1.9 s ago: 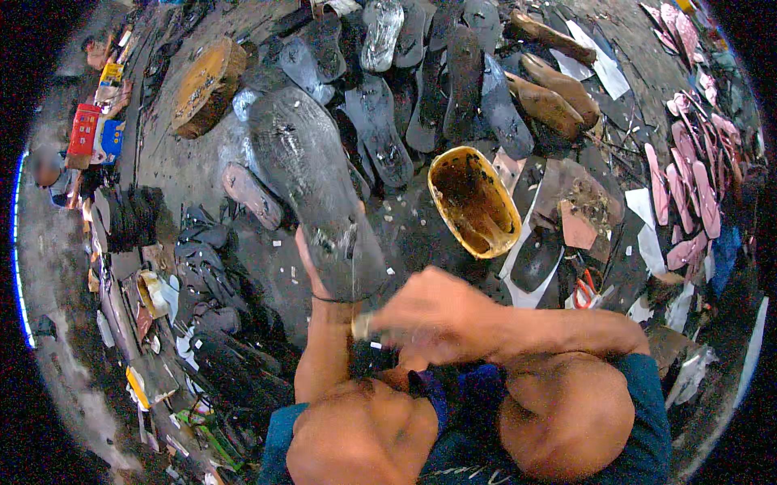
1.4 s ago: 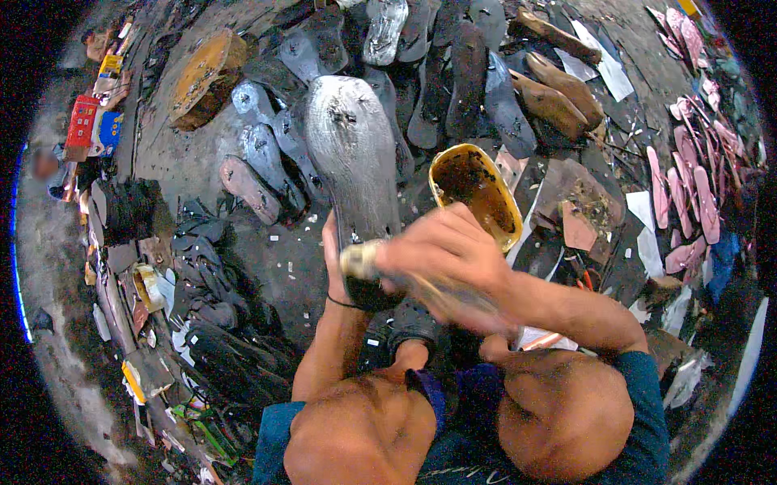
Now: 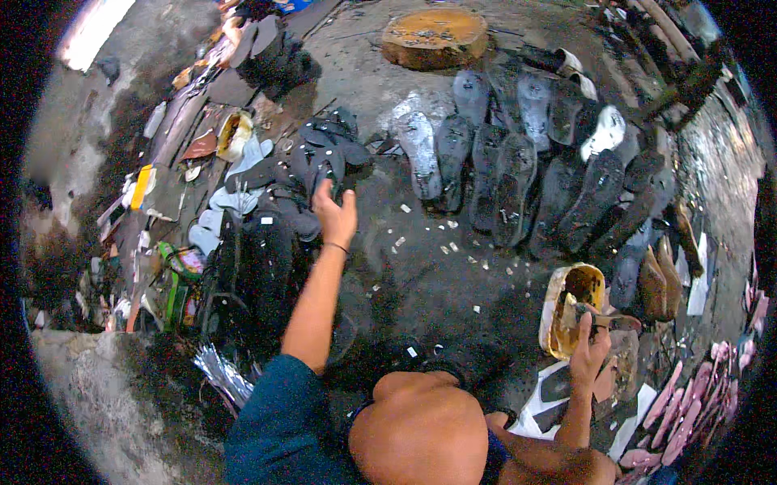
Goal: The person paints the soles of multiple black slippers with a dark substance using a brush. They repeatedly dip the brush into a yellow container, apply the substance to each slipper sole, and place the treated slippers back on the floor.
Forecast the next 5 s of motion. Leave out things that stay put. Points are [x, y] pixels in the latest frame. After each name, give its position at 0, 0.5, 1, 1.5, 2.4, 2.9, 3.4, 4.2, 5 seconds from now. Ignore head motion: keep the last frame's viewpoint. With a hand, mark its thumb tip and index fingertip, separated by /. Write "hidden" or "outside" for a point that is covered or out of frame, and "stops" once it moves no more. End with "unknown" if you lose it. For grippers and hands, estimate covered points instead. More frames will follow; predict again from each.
wooden-handled brush: [597, 320] [598, 304] [590, 367] [604, 306] [635, 260] [600, 304] [581, 364] [519, 374] [531, 342]
black slipper: [325, 172] [455, 297] [441, 264] [499, 313] [511, 293] [437, 289] [463, 269] [517, 227] [530, 241]
left hand: [347, 192]/[328, 183] [443, 336]/[447, 313] [441, 294]/[446, 255] [492, 274]/[511, 281] [494, 257]/[525, 263] [426, 264]/[452, 267] [441, 270]/[467, 279] [488, 231]/[513, 244] [503, 237]/[531, 251]
right hand: [585, 316]/[586, 309] [582, 305]/[593, 302] [573, 373]/[580, 370] [582, 309]/[590, 292] [616, 265]/[616, 249] [582, 300]/[590, 293] [564, 380]/[568, 368] [514, 360]/[517, 338] [521, 344]/[528, 309]

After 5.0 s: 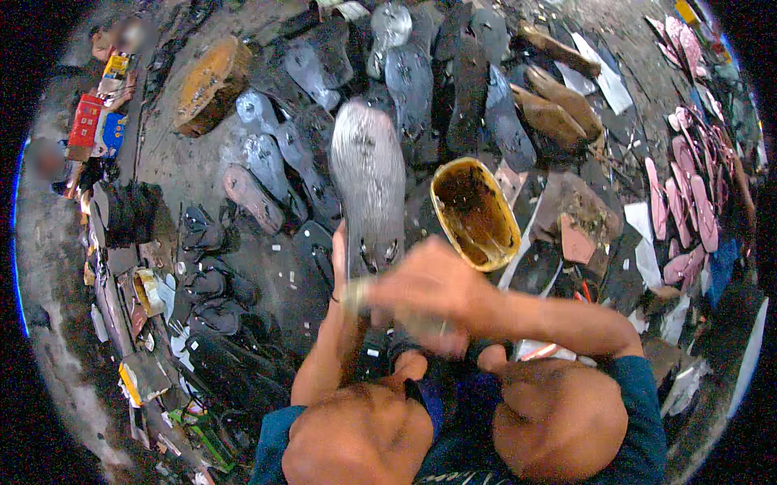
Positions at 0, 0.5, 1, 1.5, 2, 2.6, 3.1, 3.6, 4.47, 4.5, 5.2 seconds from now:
wooden-handled brush: [403, 315] [407, 301] [461, 260] [465, 257] [467, 255] [486, 197] [515, 284] [395, 281] [432, 205] [420, 243] [523, 291]
black slipper: [369, 200] [336, 191] [252, 157] [361, 207] [258, 143] [232, 131] stops
black slipper: [314, 261] [314, 261] [314, 261] [314, 261] [314, 261] [314, 261] [356, 275] [383, 267] [358, 270] [349, 266] [347, 272]
left hand: [347, 215]/[382, 205] [313, 209]/[334, 194] [247, 177]/[263, 163] [346, 234]/[352, 219] [241, 166]/[254, 148] [378, 336]/[342, 313] [394, 287]/[372, 254] [350, 241]/[376, 229] [315, 255]/[344, 234] [309, 254]/[334, 235] [337, 284]/[366, 280]
right hand: [401, 319]/[365, 293] [401, 321]/[392, 305] [444, 279]/[447, 265] [448, 276]/[450, 264] [450, 273]/[453, 261] [480, 206]/[492, 192] [511, 302]/[513, 295] [394, 296]/[372, 284] [420, 230]/[413, 212] [409, 259]/[400, 241] [519, 312]/[522, 297]

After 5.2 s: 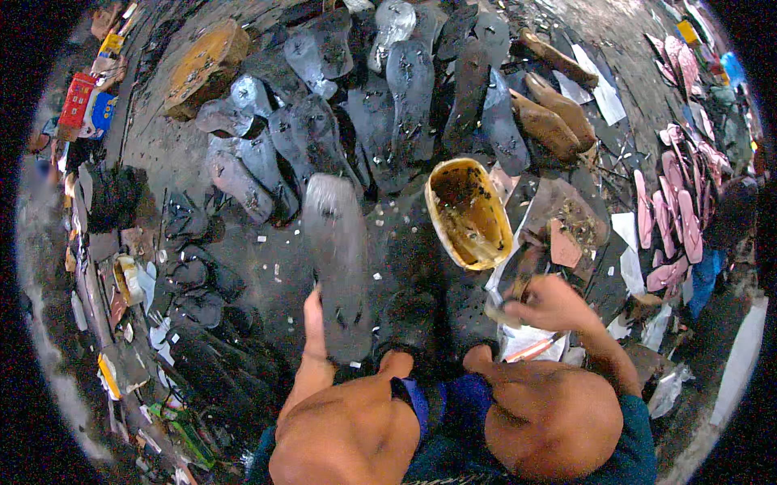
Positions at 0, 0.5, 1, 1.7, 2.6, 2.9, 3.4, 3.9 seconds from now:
wooden-handled brush: [512, 291] [406, 307] [402, 200] [448, 104] [492, 245] [516, 235] [545, 236] [511, 239]
black slipper: [336, 267] [327, 191] [377, 202] [365, 216] [290, 161] [278, 162] stops
black slipper: hidden hidden hidden hidden [179, 225] [179, 225] [170, 228] [352, 289]
left hand: [324, 279]/[354, 276] [301, 215]/[339, 196] [334, 222]/[371, 208] [341, 230]/[378, 217] [283, 178]/[305, 165] [230, 202]/[226, 204] [182, 227]/[184, 225] [383, 313]/[365, 286]
right hand: [509, 311]/[511, 296] [403, 310]/[378, 287] [394, 312]/[367, 296] [425, 124]/[429, 111] [465, 263]/[466, 249] [495, 247]/[497, 237] [533, 236]/[533, 227] [505, 250]/[525, 245]

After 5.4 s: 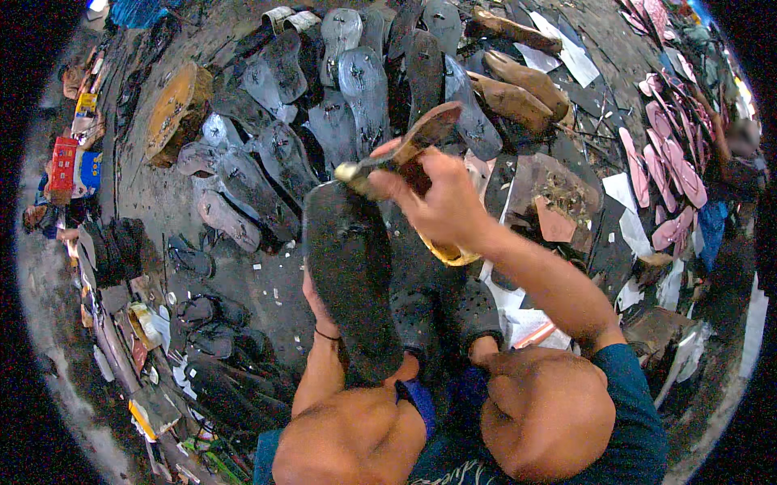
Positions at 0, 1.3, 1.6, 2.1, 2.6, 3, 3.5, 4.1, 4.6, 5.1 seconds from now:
wooden-handled brush: [398, 152] [388, 195] [401, 328] [371, 350] [386, 374] [363, 206] [461, 243] [498, 227] [525, 218] [470, 180]
black slipper: [352, 276] [360, 211] [316, 202] [342, 205] [336, 214] [325, 221] [300, 187] [333, 134] stops
black slipper: [191, 258] [191, 258] [191, 258] [191, 258] [191, 258] [191, 258] [191, 258] [191, 258] [179, 268] [326, 326]
left hand: [305, 257]/[337, 226] [339, 216]/[366, 201] [301, 227]/[334, 209] [321, 216]/[353, 201] [315, 223]/[347, 208] [315, 240]/[341, 224] [289, 207]/[302, 193] [260, 237]/[252, 235] [204, 266]/[191, 269] [357, 372]/[330, 342]
right hand: [378, 178]/[381, 161] [373, 229]/[368, 210] [395, 321]/[372, 310] [374, 321]/[339, 313] [380, 362]/[352, 355] [360, 230]/[350, 218] [438, 261]/[437, 248] [474, 245]/[477, 230] [510, 232]/[511, 222] [457, 192]/[474, 179]

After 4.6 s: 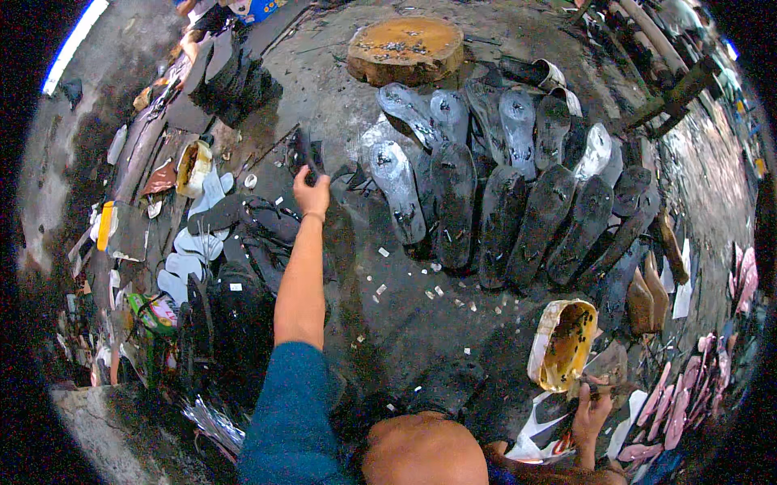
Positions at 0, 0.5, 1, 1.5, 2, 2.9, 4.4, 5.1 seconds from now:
wooden-handled brush: [601, 384] [603, 337] [562, 408] [572, 339] [544, 384] [584, 332] [521, 417] [639, 273]
black slipper: [307, 158] [427, 350] [456, 352] [518, 342] [521, 346] [434, 319] [532, 272] [548, 305]
left hand: [326, 178]/[309, 166] [391, 392]/[401, 357] [454, 361]/[467, 332] [507, 289]/[532, 299] [497, 289]/[526, 290] [396, 316]/[418, 318] [494, 281]/[514, 296] [504, 282]/[538, 295]
right hand: [586, 386]/[590, 379] [593, 339]/[602, 336] [551, 427]/[561, 419] [557, 344]/[567, 329] [541, 381]/[551, 374] [579, 334]/[586, 329] [521, 400]/[529, 383] [634, 273]/[635, 266]

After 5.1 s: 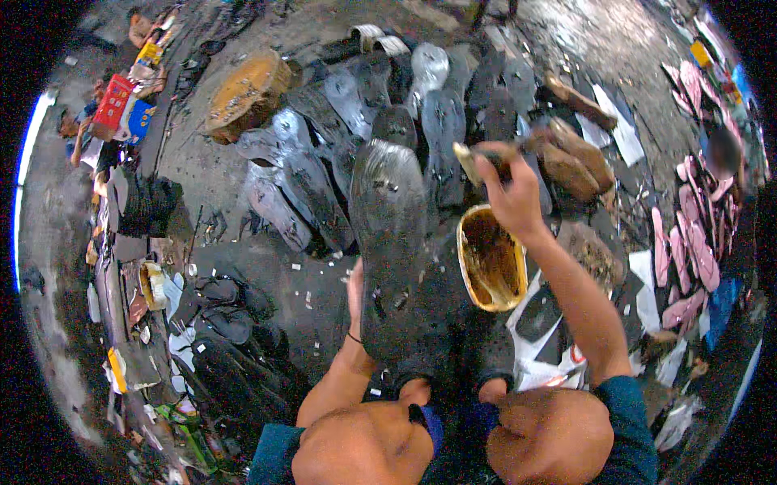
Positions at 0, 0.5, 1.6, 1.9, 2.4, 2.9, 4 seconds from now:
wooden-handled brush: [492, 155] [526, 277] [543, 249] [506, 243] [533, 232] [483, 192] [490, 250]
black slipper: [388, 249] [387, 95] [401, 88] stops
black slipper: [218, 291] [218, 291] [211, 274] [386, 321] [391, 306] [394, 297] [366, 308]
left hand: [355, 252]/[391, 244] [365, 117]/[384, 108] [222, 278]/[215, 275] [399, 347]/[385, 323] [358, 274]/[381, 260] [362, 261]/[412, 243] [340, 322]/[372, 318]
right hand: [483, 159]/[483, 152] [503, 285]/[506, 276] [519, 263]/[524, 250] [492, 245]/[505, 241] [509, 242]/[501, 227] [459, 206]/[460, 196] [492, 251]/[498, 241]

